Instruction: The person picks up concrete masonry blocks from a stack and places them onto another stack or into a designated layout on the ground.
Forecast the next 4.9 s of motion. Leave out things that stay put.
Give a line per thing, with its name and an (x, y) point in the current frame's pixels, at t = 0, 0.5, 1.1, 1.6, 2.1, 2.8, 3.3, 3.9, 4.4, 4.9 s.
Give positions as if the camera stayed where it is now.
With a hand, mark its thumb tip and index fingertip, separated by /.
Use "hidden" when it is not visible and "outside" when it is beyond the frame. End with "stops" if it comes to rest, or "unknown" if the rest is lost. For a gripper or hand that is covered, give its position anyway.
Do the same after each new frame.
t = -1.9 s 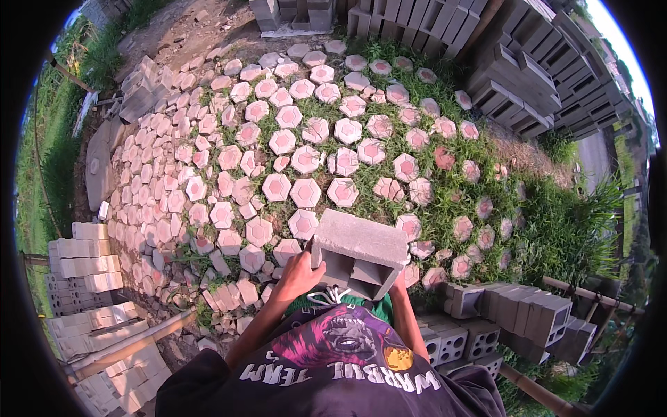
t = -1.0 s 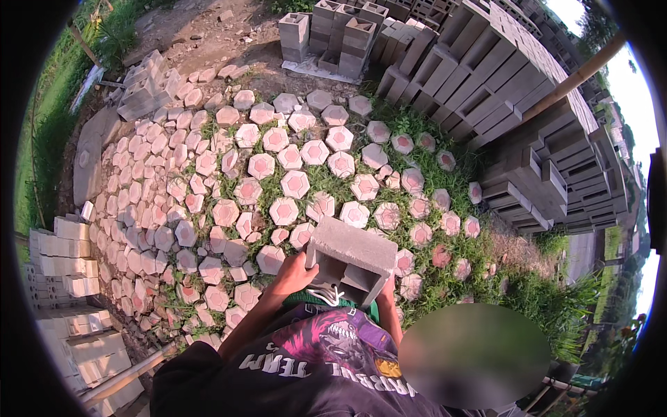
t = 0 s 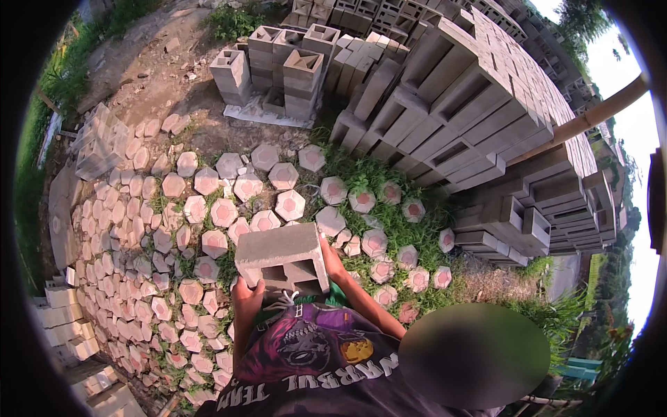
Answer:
square concrete breeze block with stepped, angled openings: (281, 260) (276, 170) (233, 103) (224, 72) (222, 57) (214, 69) (217, 74) (225, 80) stops
left hand: (262, 280)/(253, 272) (244, 172)/(235, 172) (216, 103)/(210, 100) (209, 68)/(201, 69) (205, 51)/(202, 54) (200, 56)/(196, 60) (206, 60)/(204, 62) (214, 63)/(210, 65) (216, 58)/(213, 60) (216, 62)/(220, 69)
right hand: (324, 236)/(311, 243) (315, 152)/(300, 156) (264, 74)/(256, 91) (249, 44)/(242, 60) (246, 38)/(241, 48) (235, 54)/(229, 61) (225, 53)/(233, 61) (232, 62)/(241, 72) (234, 62)/(241, 72) (248, 59)/(245, 68)

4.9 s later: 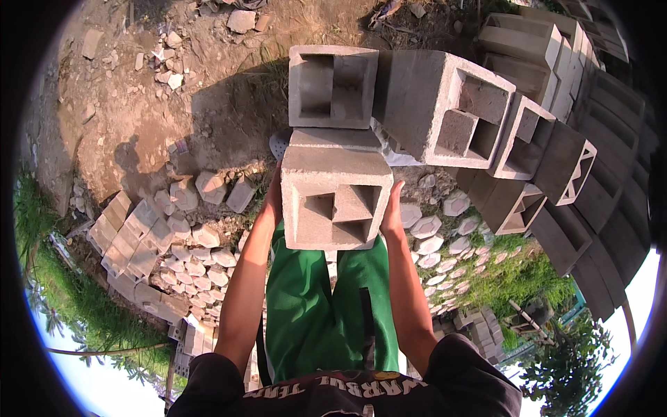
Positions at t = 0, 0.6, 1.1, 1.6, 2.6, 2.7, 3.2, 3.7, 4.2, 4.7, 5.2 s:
square concrete breeze block with stepped, angled openings: (335, 197) (335, 200) (333, 195) (319, 190) (326, 195) (326, 195) (330, 193) (343, 192) stops
right hand: (404, 184)/(379, 169) (394, 182)/(374, 173) (393, 172)/(374, 160) (391, 207)/(361, 198) (356, 208)/(343, 193) (354, 208)/(341, 193) (358, 206)/(345, 190) (388, 221)/(354, 200) (390, 231)/(367, 217) (352, 301)/(332, 305) (391, 344)/(389, 339)

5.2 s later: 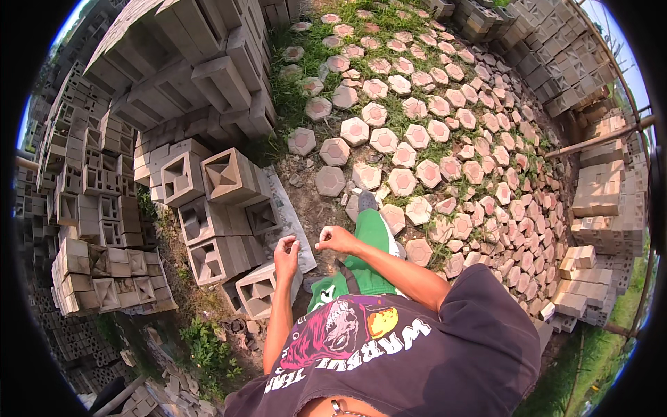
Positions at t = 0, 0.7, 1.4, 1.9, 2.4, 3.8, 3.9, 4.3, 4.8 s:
left hand: (297, 242)/(295, 239) (392, 151)/(376, 159) (403, 41)/(407, 52) (443, 47)/(436, 56) (480, 47)/(478, 54) (523, 41)/(518, 38) (527, 41)/(522, 37) (536, 48)/(534, 51) (541, 48)/(540, 50)
right hand: (316, 247)/(323, 243) (401, 138)/(405, 150) (417, 72)/(420, 77) (442, 68)/(444, 77) (492, 66)/(487, 75) (530, 47)/(529, 53) (535, 48)/(533, 53) (543, 68)/(542, 69) (553, 73)/(551, 75)

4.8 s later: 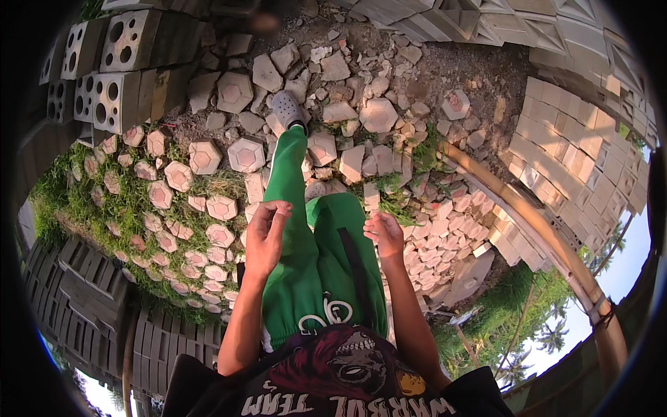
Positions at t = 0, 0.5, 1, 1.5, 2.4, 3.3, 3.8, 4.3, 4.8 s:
square concrete breeze block with diagonal star pattern: (451, 11) (451, 11) (451, 11) (442, 15) (477, 54) (401, 153) (313, 319) (229, 343) (222, 344)
left hand: (282, 209)/(287, 207) (333, 125)/(334, 129) (446, 38)/(421, 39) (444, 26)/(427, 23) (481, 67)/(454, 65) (385, 185)/(385, 184) (337, 351)/(338, 328) (263, 369)/(274, 353) (251, 358)/(245, 342)
right hand: (377, 216)/(372, 216) (464, 148)/(459, 150) (475, 26)/(472, 31) (458, 11)/(459, 16) (494, 58)/(485, 56) (417, 89)/(393, 84) (264, 297)/(270, 295) (185, 330)/(193, 325) (199, 344)/(205, 339)

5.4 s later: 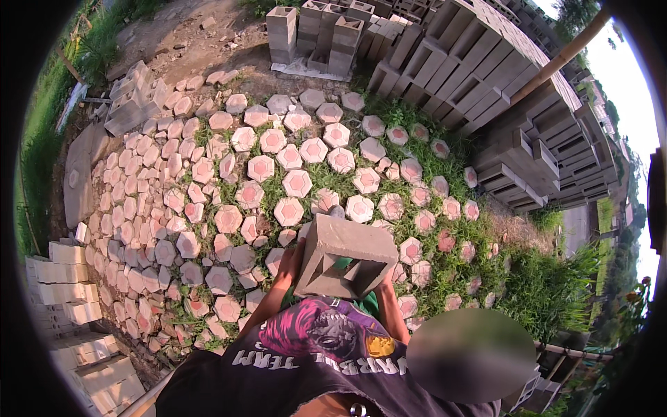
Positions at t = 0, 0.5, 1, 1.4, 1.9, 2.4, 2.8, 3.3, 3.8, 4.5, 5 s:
square concrete breeze block with diagonal star pattern: (345, 257) (340, 135) (350, 67) (357, 49) (352, 23) (331, 10) (307, 18) (306, 65) (317, 75) (316, 69) (316, 68)
left hand: (302, 240)/(309, 254) (301, 129)/(308, 148) (322, 51)/(325, 69) (335, 32)/(335, 47) (328, 14)/(331, 26) (308, 4)/(312, 12) (290, 17)/(293, 24) (291, 62)/(295, 67) (302, 68)/(306, 74) stops
right hand: (386, 250)/(374, 246) (374, 124)/(358, 127) (385, 69)/(371, 72) (390, 55)/(377, 57) (379, 24)/(367, 27) (353, 12)/(343, 15) (329, 18)/(321, 23) (324, 69)/(318, 71) (333, 77)/(329, 81) (330, 74)/(326, 75) (327, 73)/(320, 73)

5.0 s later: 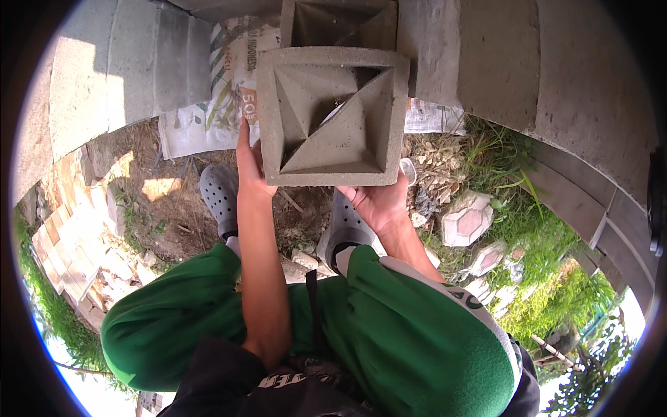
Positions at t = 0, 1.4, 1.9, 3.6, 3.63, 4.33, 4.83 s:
square concrete breeze block with diagonal star pattern: (331, 117) (344, 34) (349, 27) hidden hidden hidden hidden
left hand: (252, 121)/(281, 114) (248, 73)/(268, 42) (266, 152)/(276, 146) unknown
right hand: (392, 152)/(358, 142) (431, 80)/(386, 51) (416, 139)/(392, 151) outside outside outside outside

